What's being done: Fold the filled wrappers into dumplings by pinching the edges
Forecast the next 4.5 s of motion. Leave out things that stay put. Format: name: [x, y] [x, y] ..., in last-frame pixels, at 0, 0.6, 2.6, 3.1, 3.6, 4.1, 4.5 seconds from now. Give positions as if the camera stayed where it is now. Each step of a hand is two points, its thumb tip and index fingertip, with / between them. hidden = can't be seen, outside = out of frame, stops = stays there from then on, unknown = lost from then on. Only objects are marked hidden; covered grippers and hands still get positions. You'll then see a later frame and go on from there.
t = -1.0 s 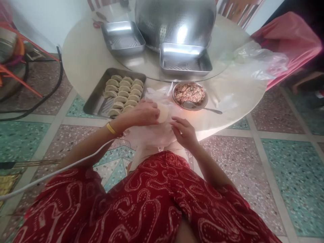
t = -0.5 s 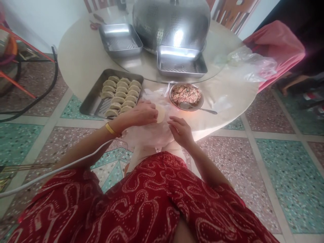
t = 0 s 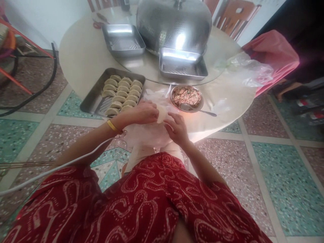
right hand: [166, 124]/[162, 122] [161, 120]/[160, 119] [162, 128]/[155, 124] [162, 129]/[154, 125] [165, 129]/[160, 126] stops

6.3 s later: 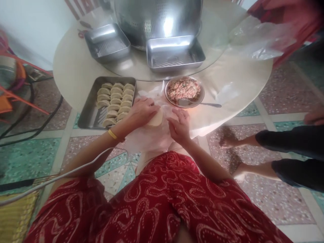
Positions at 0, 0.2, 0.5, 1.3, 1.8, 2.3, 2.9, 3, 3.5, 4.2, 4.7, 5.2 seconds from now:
left hand: [156, 111]/[157, 110] [157, 111]/[156, 111] [158, 117]/[154, 118] [159, 118]/[153, 119] [156, 117]/[153, 119] [158, 118]/[155, 118] [159, 118]/[153, 120] [160, 120]/[153, 120] [159, 116]/[154, 118] [153, 111]/[149, 115] [154, 111]/[150, 117] [152, 120]/[153, 120]
right hand: [170, 122]/[166, 120] [167, 120]/[163, 117] [165, 119]/[161, 116] [164, 120]/[161, 117] [164, 121]/[160, 119] [164, 123]/[159, 120] [163, 121]/[157, 116] [163, 121]/[157, 116] [165, 120]/[159, 115] [168, 119]/[162, 116] [154, 121]/[156, 122] [159, 122]/[156, 122]

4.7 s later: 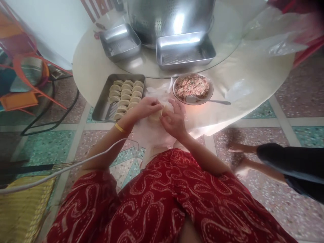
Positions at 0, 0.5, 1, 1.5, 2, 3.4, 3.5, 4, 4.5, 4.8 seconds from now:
left hand: [161, 107]/[157, 112] [158, 115]/[160, 115] [157, 118]/[159, 118] [159, 118]/[158, 120] [159, 116]/[158, 118] [159, 115]/[159, 117] [159, 115]/[159, 117] [159, 114]/[158, 117] [158, 113]/[155, 118] [155, 111]/[156, 115]
right hand: [160, 116]/[162, 118] [166, 117]/[163, 118] [161, 120]/[161, 124] [161, 119]/[163, 124] [161, 118]/[163, 124] [160, 117]/[162, 123] [160, 117]/[161, 123] [162, 118]/[162, 123] [165, 116]/[164, 114] [165, 111]/[164, 109]

